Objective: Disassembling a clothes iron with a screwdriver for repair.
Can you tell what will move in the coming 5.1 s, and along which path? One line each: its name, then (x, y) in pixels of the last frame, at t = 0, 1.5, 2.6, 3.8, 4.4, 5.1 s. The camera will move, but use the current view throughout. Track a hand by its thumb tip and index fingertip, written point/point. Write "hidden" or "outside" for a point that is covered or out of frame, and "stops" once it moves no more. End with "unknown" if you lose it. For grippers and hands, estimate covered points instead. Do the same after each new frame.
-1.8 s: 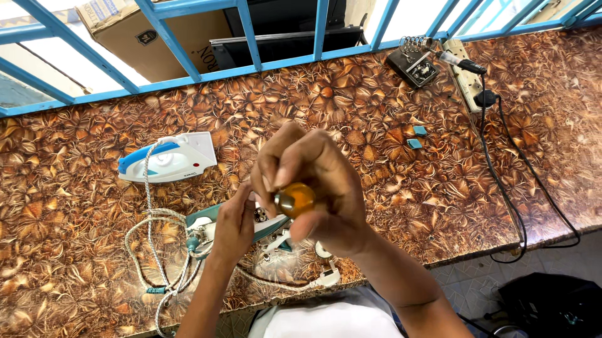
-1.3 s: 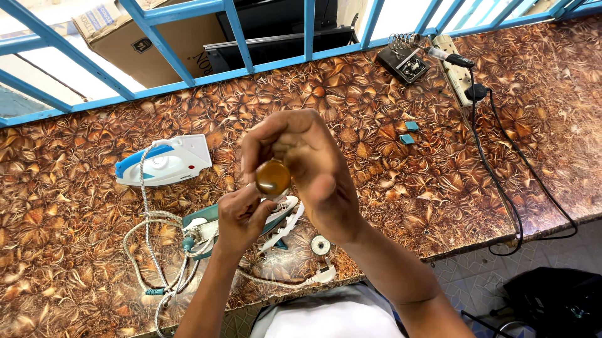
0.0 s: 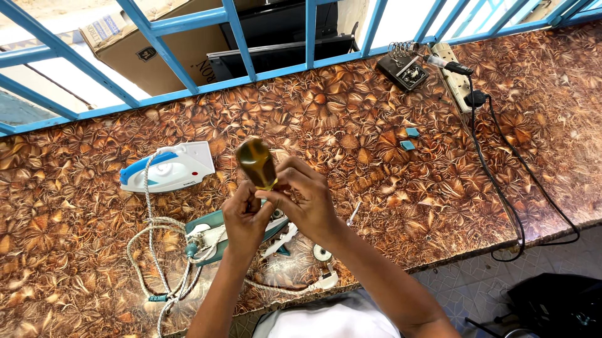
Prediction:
long screwdriver with black and yellow handle: (261, 174) (247, 194) (271, 157) (270, 155) (271, 157) (293, 143)
left hand: (275, 194)/(270, 197) (270, 201)/(259, 222) (265, 197)/(263, 200) stops
right hand: (260, 193)/(263, 187) (256, 203)/(256, 191) (275, 174)/(272, 176) (278, 168)/(262, 171) (268, 175)/(264, 171) (289, 162)/(270, 172)

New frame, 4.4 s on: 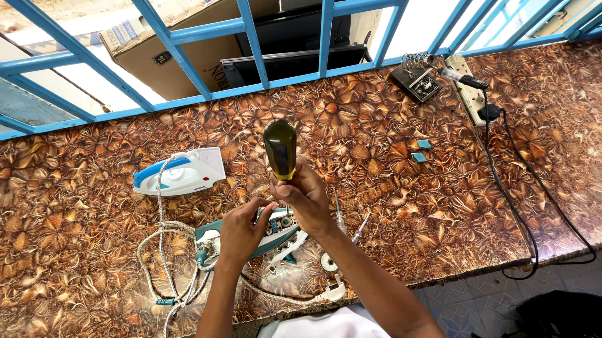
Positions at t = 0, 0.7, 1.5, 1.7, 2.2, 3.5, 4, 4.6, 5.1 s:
long screwdriver with black and yellow handle: (283, 167) (306, 154) (290, 188) (290, 192) (285, 189) (279, 192) (279, 189) (282, 192) (290, 183)
left hand: (276, 206)/(272, 208) (275, 207)/(271, 209) (275, 207)/(272, 210) (275, 207)/(272, 209) (276, 206)/(273, 208) (275, 207)/(272, 209) (275, 208)/(273, 209) (279, 213)/(277, 213) (289, 230)/(286, 229)
right hand: (280, 185)/(276, 181) (301, 173)/(282, 181) (302, 219)/(294, 216) (302, 223)/(293, 216) (299, 222)/(293, 217) (296, 224)/(291, 217) (295, 220)/(292, 219) (299, 224)/(297, 221) (309, 206)/(302, 213)

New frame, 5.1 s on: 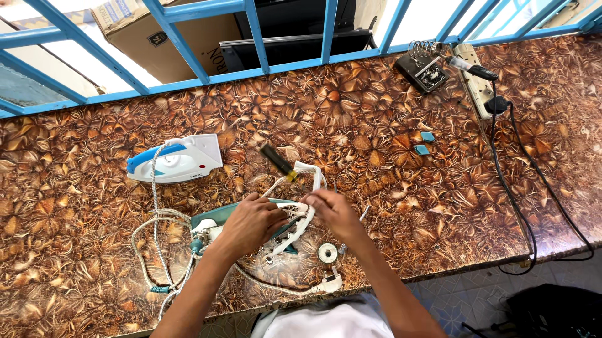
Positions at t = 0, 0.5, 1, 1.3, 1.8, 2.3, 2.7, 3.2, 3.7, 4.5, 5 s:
long screwdriver with black and yellow handle: (292, 175) (398, 173) (383, 179) (381, 176) (367, 175) (298, 171) (288, 168) (284, 174) (289, 162) (303, 170) (339, 175)
right hand: (310, 199)/(303, 205) (388, 182)/(349, 191) (402, 197)/(362, 171) (425, 195)/(368, 175) (404, 187)/(353, 174) (303, 195)/(276, 151) (270, 200)/(285, 154) (281, 195)/(284, 154) (295, 167)/(282, 166) (307, 169)/(283, 187) (337, 173)/(318, 184)

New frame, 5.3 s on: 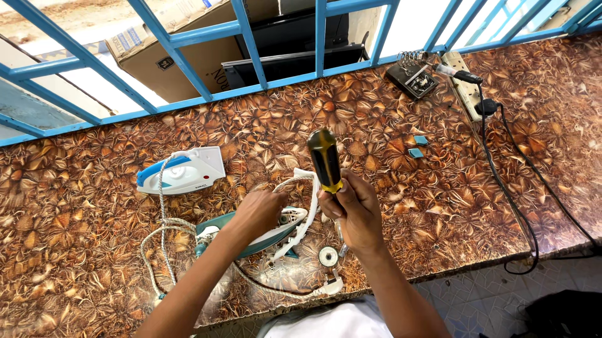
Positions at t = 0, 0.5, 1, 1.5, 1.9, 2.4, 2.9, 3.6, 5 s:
long screwdriver with black and yellow handle: (330, 181) (363, 193) (379, 193) (374, 191) (367, 192) (312, 188) (293, 188) (282, 189) (285, 189)
teal and white partly disassembled iron: (250, 233) (250, 235) (248, 236) (246, 235) (247, 235) (246, 234) (238, 236) stops
left hand: (278, 209)/(279, 211) (283, 206)/(283, 208) (280, 212)/(288, 207) (280, 215)/(286, 212) (278, 211)/(282, 209) (277, 208)/(279, 206) (273, 208)/(277, 206) (265, 209)/(269, 206) (157, 243)/(149, 235)
right hand: (340, 182)/(322, 196) (373, 196)/(353, 208) (388, 198)/(367, 208) (384, 197)/(361, 209) (378, 198)/(357, 211) (317, 200)/(307, 206) (287, 207)/(284, 204) (277, 206)/(275, 206) (279, 202)/(279, 206)

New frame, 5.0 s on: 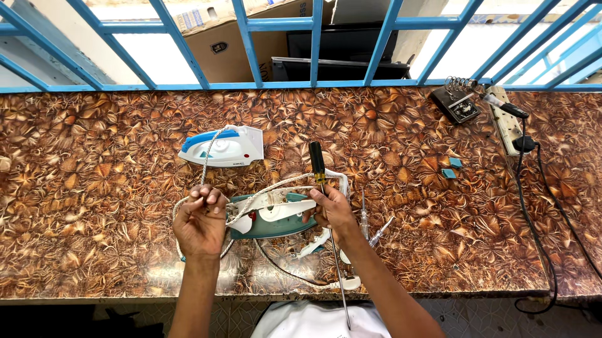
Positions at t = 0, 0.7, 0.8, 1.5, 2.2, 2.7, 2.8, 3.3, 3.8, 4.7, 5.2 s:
long screwdriver with black and yellow handle: (321, 180) (321, 181) (320, 181) (321, 202) (328, 222) (325, 205) (323, 196) (318, 153) (320, 170) (339, 198) (286, 180)
left hand: (201, 202)/(195, 194) (241, 229)/(234, 225) (242, 226)/(235, 226) (225, 227)/(224, 218) (229, 228)/(232, 219) (228, 225)/(230, 219) (230, 225)/(229, 220) (247, 232)/(235, 202) (257, 227)/(239, 208) (261, 235)/(240, 217) (263, 235)/(241, 217)
right hand: (314, 192)/(312, 196) (311, 189)/(310, 191) (309, 191)/(310, 192) (312, 225)/(314, 224) (319, 238)/(323, 242) (317, 221)/(319, 223) (317, 210)/(319, 213) (311, 169)/(312, 167) (315, 184)/(316, 182) (333, 186)/(348, 143) (288, 174)/(296, 159)

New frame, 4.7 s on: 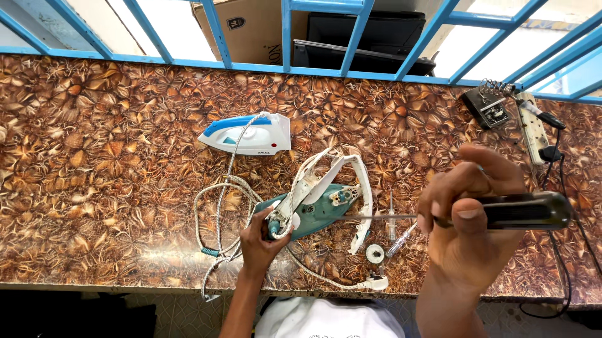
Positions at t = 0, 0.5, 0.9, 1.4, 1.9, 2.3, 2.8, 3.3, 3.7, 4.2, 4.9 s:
long screwdriver with black and yellow handle: (461, 214) (404, 189) (404, 187) (392, 230) (394, 260) (368, 188) (351, 191) (339, 198) (327, 180) (344, 189) (334, 198)
right hand: (466, 202)/(466, 152) (429, 187)/(403, 165) (431, 185)/(405, 167) (407, 257)/(389, 225) (406, 285)/(401, 272) (422, 205)/(388, 172) (413, 189)/(353, 210) (391, 179)/(365, 210) (366, 154)/(358, 184) (398, 195)/(399, 204) (419, 213)/(399, 191)

